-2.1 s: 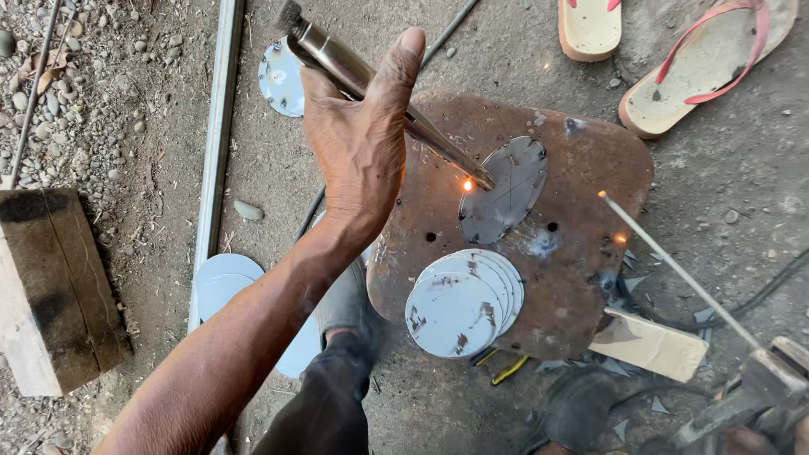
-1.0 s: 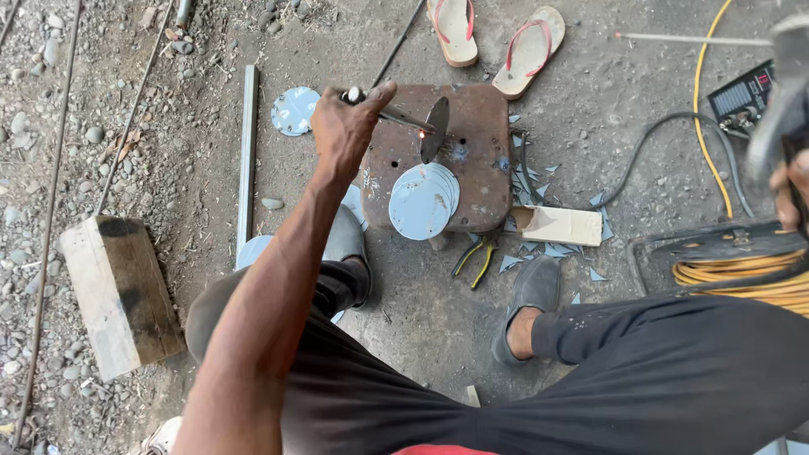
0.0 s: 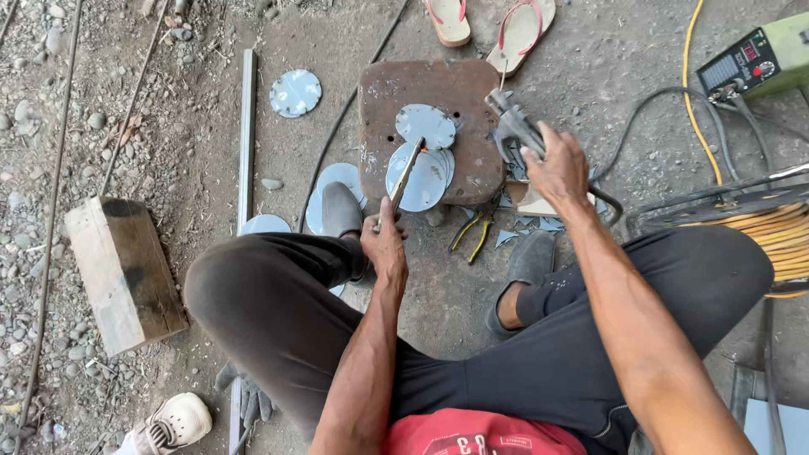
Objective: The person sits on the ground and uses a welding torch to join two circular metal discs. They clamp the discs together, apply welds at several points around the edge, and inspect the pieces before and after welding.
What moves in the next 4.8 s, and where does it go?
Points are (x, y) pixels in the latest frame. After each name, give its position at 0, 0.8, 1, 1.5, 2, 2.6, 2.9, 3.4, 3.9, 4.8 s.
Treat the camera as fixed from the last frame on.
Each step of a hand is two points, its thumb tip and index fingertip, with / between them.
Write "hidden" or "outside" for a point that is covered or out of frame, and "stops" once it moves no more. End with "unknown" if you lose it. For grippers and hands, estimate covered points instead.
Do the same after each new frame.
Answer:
metal locking pliers: (403, 181) (431, 187) (431, 184) (429, 202) (435, 203) (460, 198) (457, 196) (467, 189) (478, 174) (381, 125)
blue metal disc with welded edge: (425, 126) (437, 136) (437, 132) (431, 149) (433, 151) (442, 143) (440, 142) (450, 128) (457, 104) (283, 113)
welding electrode holder: (516, 124) (484, 106) (484, 103) (474, 94) (479, 77) stops
left hand: (384, 198)/(394, 215) (409, 204)/(413, 234) (407, 205)/(417, 235) (422, 227)/(427, 253) (426, 221)/(437, 246) (445, 208)/(461, 232) (433, 199)/(459, 224) (464, 205)/(469, 217) (485, 200)/(488, 205) (343, 125)/(349, 141)
right hand: (522, 150)/(537, 117) (478, 126)/(498, 89) (478, 135)/(499, 96) (487, 118)/(499, 84) (475, 125)/(500, 94) (454, 222)/(466, 241) (443, 217)/(457, 248) (465, 198)/(465, 219) (491, 179)/(480, 200) (357, 113)/(368, 129)

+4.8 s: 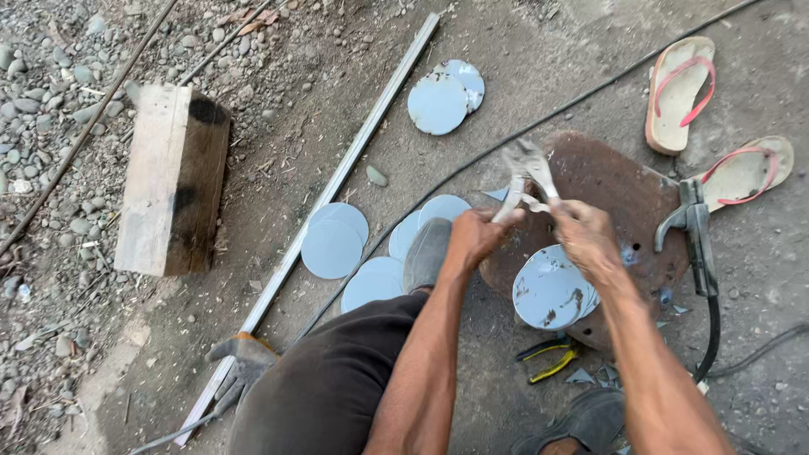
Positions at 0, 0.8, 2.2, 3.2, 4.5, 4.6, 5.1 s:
metal locking pliers: (531, 183) outside (632, 347) stops
scratched blue metal disc: (549, 292) (549, 292) (741, 340) (741, 391) outside outside outside
plain blue metal disc: (331, 248) (331, 248) (331, 248) (326, 255) outside outside outside
left hand: (534, 206)/(515, 212) (652, 300)/(595, 287) (735, 360)/(708, 323) (323, 267)/(309, 270) (723, 398)/(719, 387) outside outside/(774, 446)
right hand: (551, 195)/(545, 212) outside outside/(758, 365) (773, 437)/(771, 421) outside outside outside

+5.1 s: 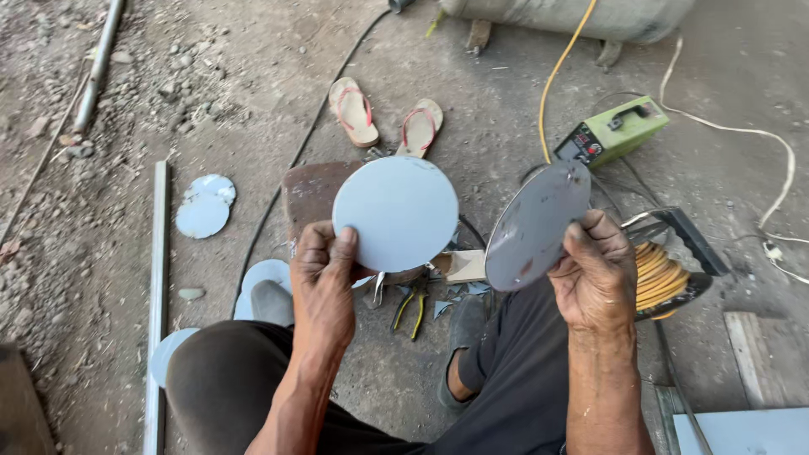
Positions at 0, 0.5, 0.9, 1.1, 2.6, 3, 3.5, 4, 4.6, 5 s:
scratched blue metal disc: (537, 225) (522, 212) (515, 209) (481, 208) (420, 271) (400, 277) (404, 288) (462, 312) (482, 298) (477, 296)
plain blue metal disc: (394, 214) (390, 216) (411, 220) (419, 228) hidden hidden hidden hidden hidden hidden
left hand: (347, 229)/(355, 235) (345, 232)/(352, 236) (361, 237)/(369, 242) (381, 245)/(389, 246) (344, 250)/(420, 234) (333, 266)/(411, 241) (323, 268)/(427, 250) (381, 276)/(441, 282) (436, 306)/(458, 312) (430, 302)/(455, 310)
right hand: (574, 234)/(572, 224) (575, 226)/(578, 225) (564, 218)/(564, 220) (526, 205)/(528, 197) (411, 343)/(436, 226) (397, 366)/(410, 234) (480, 265)/(470, 238) (515, 300)/(516, 299) (535, 292)/(533, 298) (531, 290)/(531, 297)

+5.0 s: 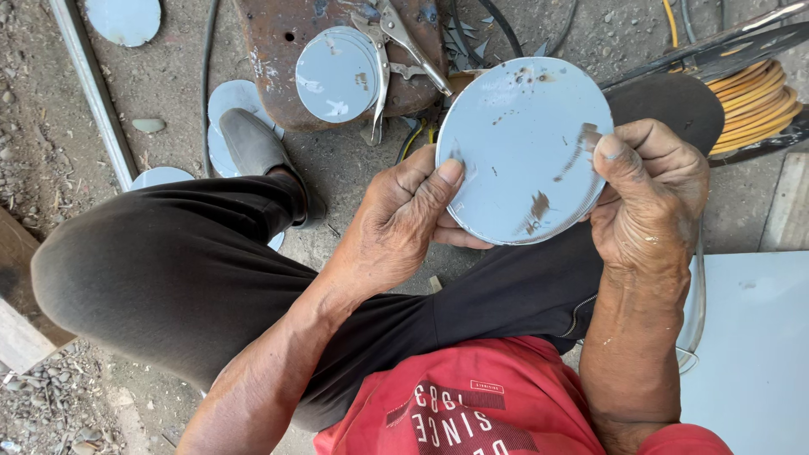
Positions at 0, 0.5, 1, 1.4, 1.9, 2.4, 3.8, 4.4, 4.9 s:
metal locking pliers: (397, 53) (397, 53) (397, 53) (397, 53) (397, 53) (397, 53) (397, 53) (404, 50) outside
scratched blue metal disc: (523, 150) (531, 167) (544, 182) (529, 189) (531, 161) (512, 156) outside outside outside
left hand: (450, 164)/(486, 171) (476, 196)/(475, 197) (489, 237)/(481, 219) (478, 218)/(455, 227) (477, 215)/(491, 153) (476, 166)/(487, 151) outside (0, 6)/outside outside
right hand: (611, 141)/(604, 150) (603, 156)/(600, 145) (600, 169)/(594, 155) (602, 160)/(586, 157) (604, 134)/(595, 158) (581, 135)/(577, 161) (457, 92)/(447, 105) (413, 86)/(432, 55) (460, 42)/(466, 45)

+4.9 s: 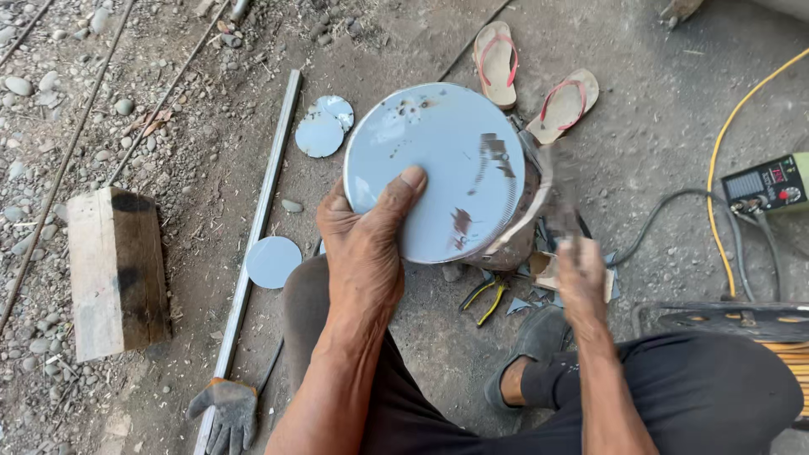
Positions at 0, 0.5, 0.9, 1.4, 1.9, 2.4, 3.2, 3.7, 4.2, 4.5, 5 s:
metal locking pliers: (546, 202) (676, 343) (662, 386) (526, 378) (500, 364) (493, 365) (569, 353) (551, 343) (552, 336) (557, 337) (554, 327)
scratched blue metal disc: (434, 173) (452, 195) (456, 196) (459, 207) (469, 212) (471, 214) (496, 247) (496, 248) (493, 246) (500, 255) (501, 247)
left hand: (411, 179)/(405, 157) (427, 199)/(424, 171) (425, 196)/(428, 169) (435, 206)/(438, 176) (450, 217)/(453, 193) (449, 217)/(452, 190) (485, 246)/(486, 221) (485, 248)/(485, 223) (485, 248)/(485, 226) (487, 256)/(482, 245) (489, 252)/(486, 245)
right hand: (559, 241)/(561, 243) (709, 363)/(674, 288) (712, 384)/(667, 298) (523, 387)/(528, 316) (520, 388)/(501, 328) (519, 392)/(501, 328) (554, 375)/(547, 324) (539, 366)/(540, 341) (531, 348)/(541, 290) (537, 348)/(548, 303) (532, 342)/(542, 292)

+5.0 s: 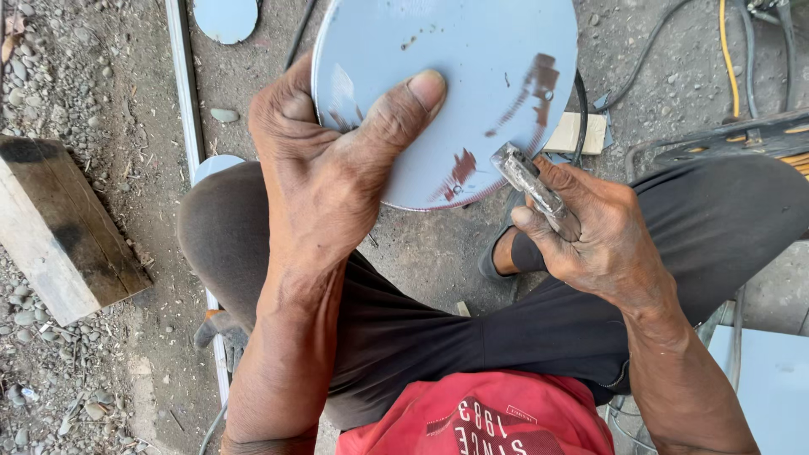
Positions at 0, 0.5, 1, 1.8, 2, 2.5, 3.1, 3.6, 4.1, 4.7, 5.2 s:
metal locking pliers: (536, 190) (538, 195) (544, 196) (535, 199) (536, 199) (535, 199) (519, 181) (423, 114) (388, 63) (380, 68) (390, 119)
scratched blue metal disc: (445, 82) (444, 77) (434, 74) (437, 78) (439, 79) (444, 83) (450, 81) (393, 46) (345, 47) (358, 18) (410, 75)
yellow-handled pliers: (463, 183) (463, 183) (463, 183) (463, 183) (463, 183) (463, 183) (463, 183) (463, 183) (470, 159) (492, 171) (608, 178)
left hand: (425, 93)/(423, 86) (427, 94)/(426, 67) (411, 94)/(411, 70) (415, 95)/(414, 66) (417, 95)/(414, 76) (418, 102)/(413, 82) (377, 87)/(383, 78) (355, 60)/(350, 103) (316, 53)/(308, 60) (336, 11)/(329, 22) (410, 65)/(380, 74)
right hand: (515, 214)/(521, 149) (514, 217)/(516, 159) (518, 222)/(519, 183) (515, 220)/(525, 168) (516, 219)/(530, 188) (520, 221)/(536, 188) (496, 189)/(521, 159) (492, 132)/(490, 126) (440, 165)/(495, 153) (485, 157)/(490, 175) (599, 228)/(585, 214)

